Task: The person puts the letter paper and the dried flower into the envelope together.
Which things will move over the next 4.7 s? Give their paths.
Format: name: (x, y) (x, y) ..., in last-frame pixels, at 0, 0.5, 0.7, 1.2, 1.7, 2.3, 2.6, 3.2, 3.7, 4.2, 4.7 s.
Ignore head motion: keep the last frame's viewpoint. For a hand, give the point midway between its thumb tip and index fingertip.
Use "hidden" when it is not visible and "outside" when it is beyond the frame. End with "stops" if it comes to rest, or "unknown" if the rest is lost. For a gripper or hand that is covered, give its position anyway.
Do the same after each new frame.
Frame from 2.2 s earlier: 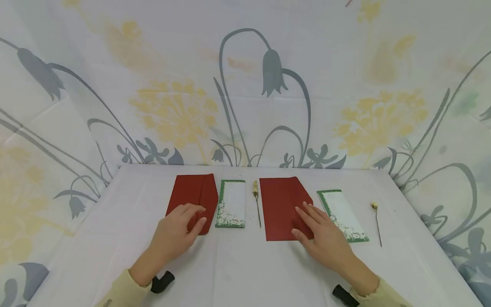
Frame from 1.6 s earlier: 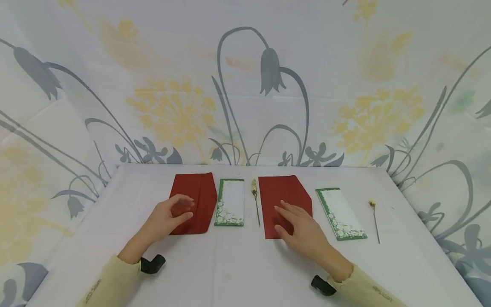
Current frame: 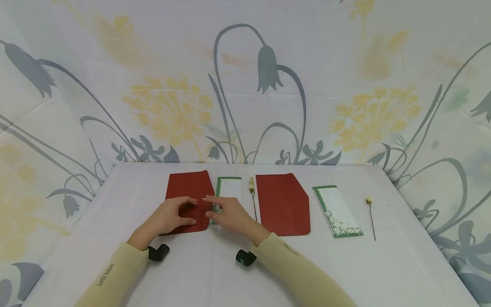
right hand: (208, 206) (201, 206) (201, 209) (203, 217) (203, 218) (202, 217) (203, 217) (203, 217) (203, 217) (209, 199) (240, 189)

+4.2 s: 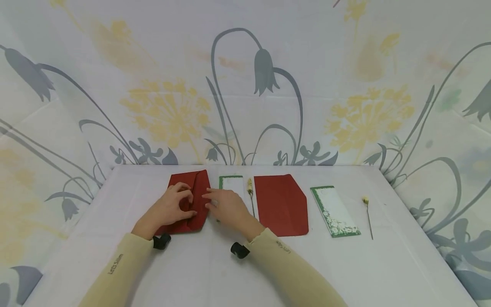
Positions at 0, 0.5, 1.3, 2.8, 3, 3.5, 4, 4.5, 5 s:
green-bordered white letter paper: (232, 191) (232, 191) (232, 191) (232, 198) (232, 198) (231, 199) (228, 194) (219, 193) (216, 198)
right hand: (208, 201) (238, 190) (235, 199) (241, 193) (242, 192) (244, 194) (242, 190) (232, 191) (226, 195)

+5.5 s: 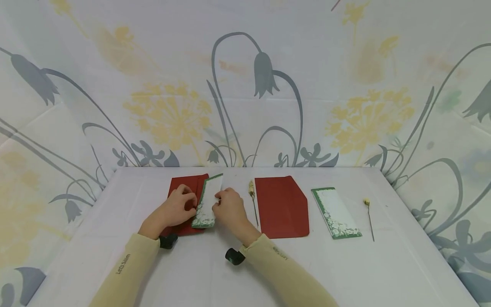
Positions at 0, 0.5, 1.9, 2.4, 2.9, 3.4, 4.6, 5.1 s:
green-bordered white letter paper: (209, 201) (205, 204) (201, 205) (200, 205) (199, 206) (197, 205) hidden hidden
right hand: (219, 200) (215, 202) (207, 204) (206, 203) (204, 202) (203, 200) (205, 200) (211, 198)

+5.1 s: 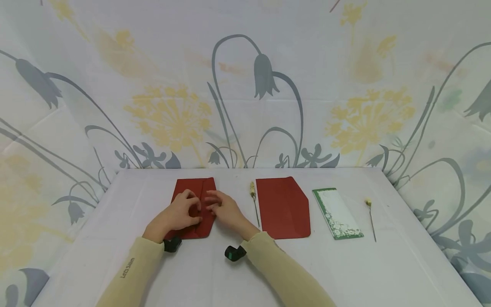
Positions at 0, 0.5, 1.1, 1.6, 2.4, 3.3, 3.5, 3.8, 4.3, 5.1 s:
dried flower with pale yellow head: (255, 203) (255, 203) hidden hidden (255, 203) (246, 204) (243, 204) stops
right hand: (212, 199) (221, 193) (233, 193) (246, 191) (257, 198) (247, 205) stops

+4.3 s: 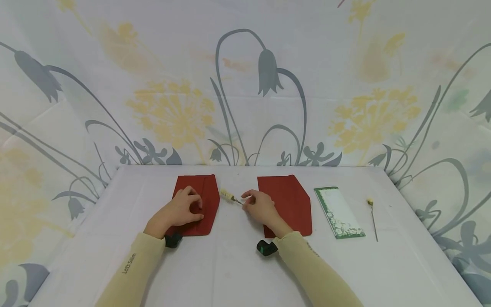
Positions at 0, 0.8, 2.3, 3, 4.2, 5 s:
dried flower with pale yellow head: (241, 203) (242, 204) (231, 199) (222, 198) (204, 198) (204, 198)
right hand: (245, 201) (245, 203) (233, 197) (225, 196) (208, 195) (209, 199)

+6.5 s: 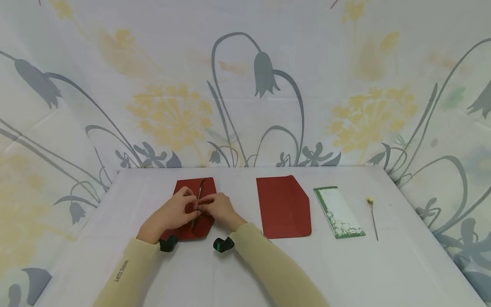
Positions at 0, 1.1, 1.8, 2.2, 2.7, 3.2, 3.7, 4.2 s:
right hand: (200, 204) (203, 203) (204, 204) (203, 205) (209, 201) (213, 199) (220, 198) (232, 198)

